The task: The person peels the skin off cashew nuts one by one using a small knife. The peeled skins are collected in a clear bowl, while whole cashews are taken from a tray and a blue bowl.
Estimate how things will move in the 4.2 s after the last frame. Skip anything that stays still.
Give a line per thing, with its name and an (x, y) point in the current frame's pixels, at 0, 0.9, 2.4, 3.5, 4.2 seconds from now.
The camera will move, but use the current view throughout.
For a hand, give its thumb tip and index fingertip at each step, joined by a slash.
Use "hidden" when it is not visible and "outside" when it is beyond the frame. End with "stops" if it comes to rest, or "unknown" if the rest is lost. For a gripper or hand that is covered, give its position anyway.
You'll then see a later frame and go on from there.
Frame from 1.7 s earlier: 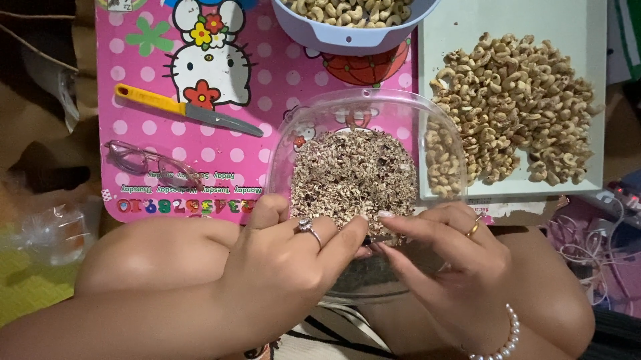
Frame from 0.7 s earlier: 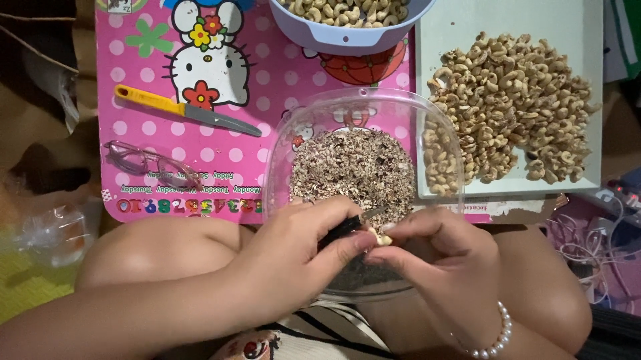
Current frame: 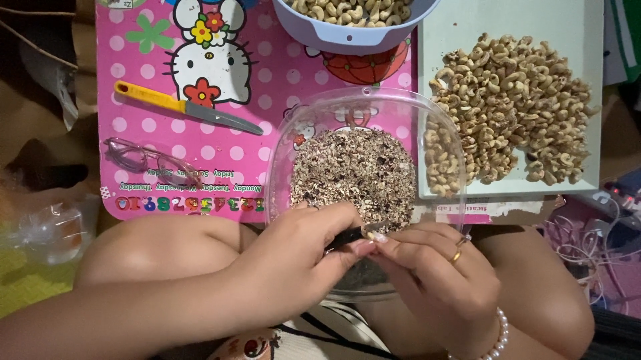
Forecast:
small black-handled knife: (355, 234) (371, 244) (367, 221) (362, 216) (354, 226)
cashew nut: (375, 236) (397, 233) (383, 246) (383, 245) (386, 232)
left hand: (368, 247)/(348, 250) (365, 253)/(348, 250) (357, 230)/(350, 224) (361, 221)/(341, 218) (375, 234)/(340, 246)
right hand: (366, 253)/(385, 254) (388, 249)/(409, 244) (378, 261)/(396, 255) (378, 262)/(395, 251) (388, 246)/(378, 242)

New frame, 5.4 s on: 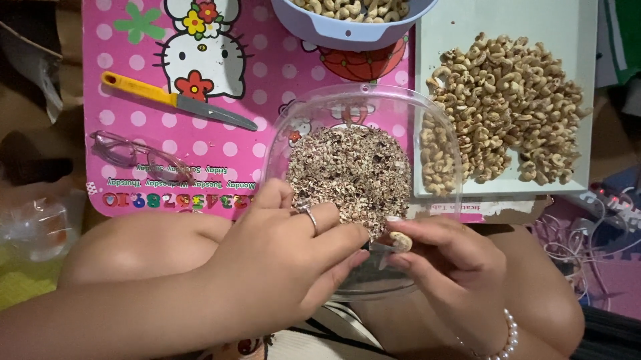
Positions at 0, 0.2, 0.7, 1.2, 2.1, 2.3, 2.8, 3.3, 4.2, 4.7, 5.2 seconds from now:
small black-handled knife: (373, 246) (371, 249) (372, 253) (374, 241) (378, 227) (378, 230) (381, 246) (382, 235) (380, 242) (378, 239) (381, 235)
cashew nut: (400, 241) (397, 242) (397, 245) (400, 236) (400, 221) (399, 227) (402, 234) (402, 231) (397, 233) (392, 243) (397, 235)
left hand: (361, 253)/(356, 239) (363, 256)/(362, 238) (364, 260)/(356, 250) (363, 245)/(365, 228) (367, 243)/(370, 223) (368, 244)/(370, 227) (371, 254)/(381, 236) (372, 244)/(381, 224) (369, 252)/(377, 228) (370, 241)/(375, 223) (372, 242)/(377, 224)
right hand: (392, 257)/(396, 224) (391, 258)/(390, 225) (391, 260)/(393, 241) (389, 254)/(394, 238) (385, 238)/(396, 221) (391, 247)/(393, 223) (394, 250)/(394, 229) (392, 250)/(405, 236) (387, 250)/(394, 231) (380, 258)/(392, 244) (387, 251)/(398, 238)

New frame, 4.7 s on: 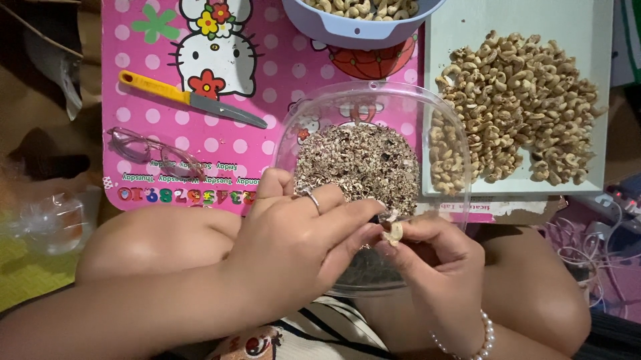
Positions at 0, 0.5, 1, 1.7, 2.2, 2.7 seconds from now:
small black-handled knife: (380, 224) (382, 221) (382, 229) (378, 233) (380, 239) (380, 231)
cashew nut: (395, 233) (400, 224) (406, 226) (401, 230) stops
left hand: (372, 226)/(376, 209) (374, 227)/(379, 210) (370, 235)/(372, 217) (370, 241)/(367, 222) (372, 246)/(359, 234) (373, 231)/(370, 217)
right hand: (383, 247)/(395, 234) (390, 240)/(400, 227) (401, 243)/(396, 225) (399, 243)/(388, 226) (400, 242)/(390, 227) (407, 243)/(392, 226)

